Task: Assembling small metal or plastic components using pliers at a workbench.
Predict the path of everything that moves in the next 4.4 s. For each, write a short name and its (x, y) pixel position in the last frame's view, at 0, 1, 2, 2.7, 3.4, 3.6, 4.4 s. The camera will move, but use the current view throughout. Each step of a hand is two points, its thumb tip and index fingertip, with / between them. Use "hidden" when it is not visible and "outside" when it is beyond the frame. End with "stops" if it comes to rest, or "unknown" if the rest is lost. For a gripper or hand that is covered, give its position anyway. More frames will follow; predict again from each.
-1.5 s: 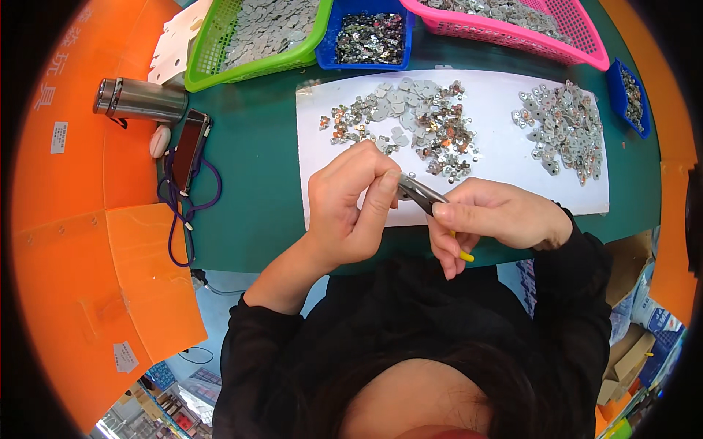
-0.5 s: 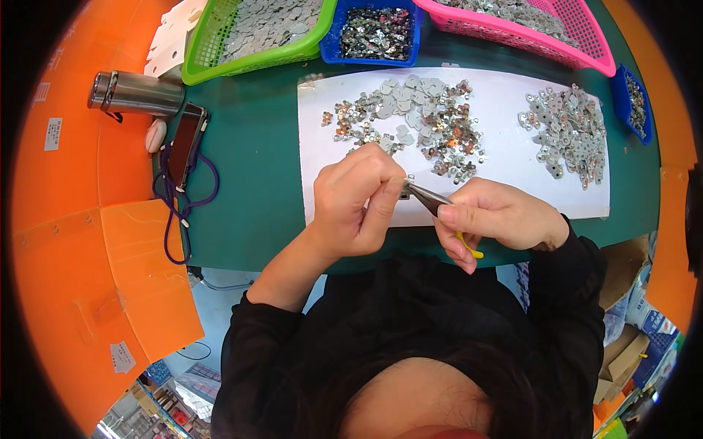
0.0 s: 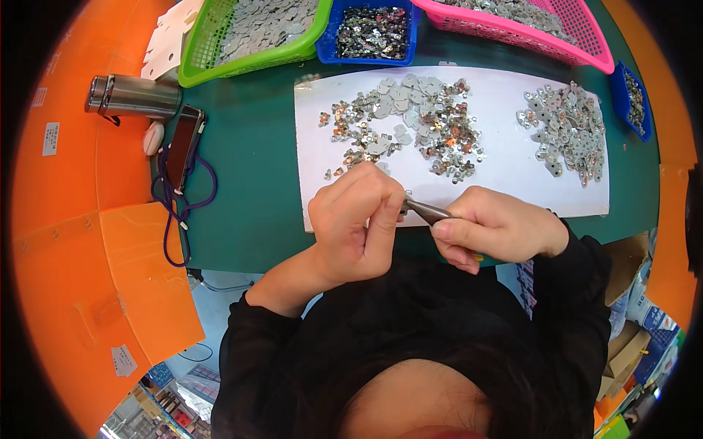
yellow-handled needle-nose pliers: (442, 217) (457, 184) (476, 180) (496, 201) (583, 127) (569, 155) (449, 195)
gray plate with metal contacts: (401, 209) (408, 187) (421, 171) (446, 214) hidden hidden hidden
left hand: (397, 189)/(394, 202) (407, 176)/(403, 184) (416, 182)/(413, 187) (435, 217)/(434, 214) (358, 149)/(354, 135) (377, 152)/(374, 139) (266, 161)/(263, 162)
right hand: (429, 229)/(465, 262) (464, 200)/(490, 190) (469, 191)/(483, 181) (454, 226)/(460, 209) (570, 125)/(576, 118) (554, 143)/(544, 147) (449, 185)/(424, 171)

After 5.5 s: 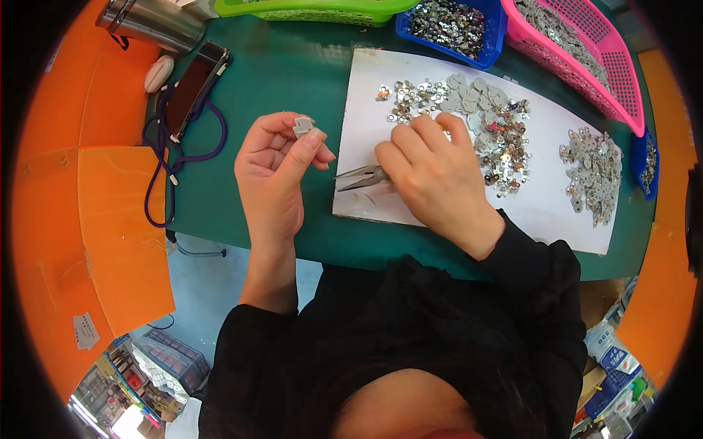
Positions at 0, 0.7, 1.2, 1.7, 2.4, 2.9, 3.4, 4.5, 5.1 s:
yellow-handled needle-nose pliers: (380, 173) (499, 147) (513, 152) (509, 154) (504, 191) (514, 201) (511, 190) (482, 214) (508, 193)
notched gray plate: (303, 127) (441, 165) (455, 166) (454, 165) (454, 171) (460, 185) (439, 161) (437, 181) (460, 183)
small silver metal clip: hidden (451, 159) (462, 162) (459, 161) (456, 167) (463, 186) (449, 164) (445, 186) (468, 188)
left hand: (311, 134)/(302, 120) (430, 169)/(436, 154) (433, 175)/(451, 154) (426, 164)/(450, 151) (428, 168)/(448, 154) (455, 190)/(463, 175) (434, 163)/(449, 149) (438, 184)/(438, 183) (457, 188)/(454, 183)
right hand: (399, 165)/(390, 153) (459, 157)/(455, 160) (470, 161)/(468, 163) (466, 161)/(464, 163) (464, 173)/(468, 161) (461, 187)/(473, 180) (488, 180)/(478, 182) (463, 228)/(482, 236) (516, 207)/(538, 197)

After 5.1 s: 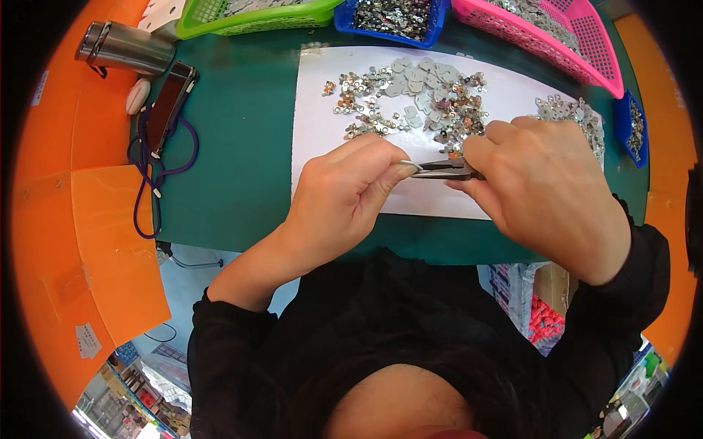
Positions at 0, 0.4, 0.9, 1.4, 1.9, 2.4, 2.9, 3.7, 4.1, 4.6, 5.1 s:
yellow-handled needle-nose pliers: (464, 169) (464, 166) (460, 170) (457, 176) (455, 207) (457, 166) (453, 210) (501, 152) (510, 136) (505, 161) (476, 140)
notched gray plate: (409, 165) (398, 163) (403, 166) (407, 172) (413, 195) (383, 145) (347, 140) (451, 180) (453, 176) (440, 155) hidden
small silver metal clip: (417, 169) (408, 169) (413, 172) (404, 164) (396, 156) (388, 149) (353, 144) hidden hidden hidden hidden
left hand: (405, 170)/(402, 166) (398, 168)/(394, 166) (401, 171)/(396, 167) (405, 178)/(396, 179) (402, 202)/(407, 198) (365, 134)/(379, 133) (327, 137)/(342, 131) (437, 186)/(447, 173) (446, 173)/(454, 163) (427, 155)/(433, 143) (410, 159)/(424, 142)
right hand: (475, 184)/(498, 169) (482, 173)/(495, 157) (474, 183)/(493, 167) (464, 189)/(484, 170) (468, 219)/(478, 207) (468, 166)/(454, 147) (449, 193)/(442, 173) (458, 146)/(457, 142) (477, 135)/(463, 136) (464, 147)/(467, 137) (437, 153)/(438, 144)

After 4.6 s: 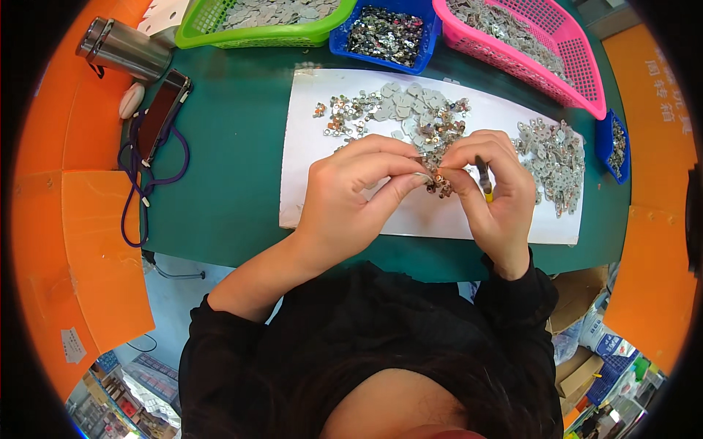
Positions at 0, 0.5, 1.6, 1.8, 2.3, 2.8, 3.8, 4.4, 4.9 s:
yellow-handled needle-nose pliers: (485, 183) (459, 163) (461, 196) (485, 152) (460, 169) (450, 183) (452, 170) (456, 182) (450, 202)
notched gray plate: (424, 177) hidden (409, 150) (401, 180) (417, 182) (404, 180) (402, 181) (401, 180) (401, 191)
small copper-tinted metal clip: (435, 172) hidden (444, 152) hidden hidden hidden hidden hidden hidden
small silver metal clip: hidden hidden hidden hidden (427, 156) hidden hidden (404, 174) (404, 184)
left hand: (412, 177)/(418, 166) (396, 181)/(410, 165) (403, 162)/(410, 153) (394, 179)/(395, 174) (409, 180)/(418, 169) (400, 179)/(407, 171) (399, 183)/(396, 173) (390, 183)/(398, 167) (387, 188)/(397, 171)
right hand: (447, 170)/(450, 161) (422, 175)/(423, 166) (453, 172)/(460, 171) (469, 152)/(474, 141) (441, 166)/(446, 158) (441, 180)/(437, 162) (423, 169)/(428, 166) (419, 188)/(425, 172) (416, 195)/(424, 179)

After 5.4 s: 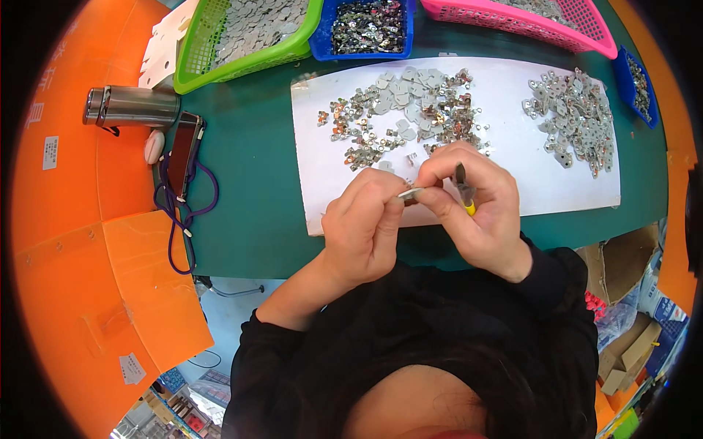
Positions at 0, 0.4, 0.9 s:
yellow-handled needle-nose pliers: (465, 191) (442, 201) (428, 215)
notched gray plate: (409, 193) (390, 191) (389, 205)
small silver metal clip: (410, 199) (397, 195) (393, 196)
left hand: (401, 191)/(404, 190) (374, 178)/(373, 194) (379, 193)/(375, 205)
right hand: (422, 194)/(424, 189) (431, 206)/(447, 234) (427, 214)/(464, 268)

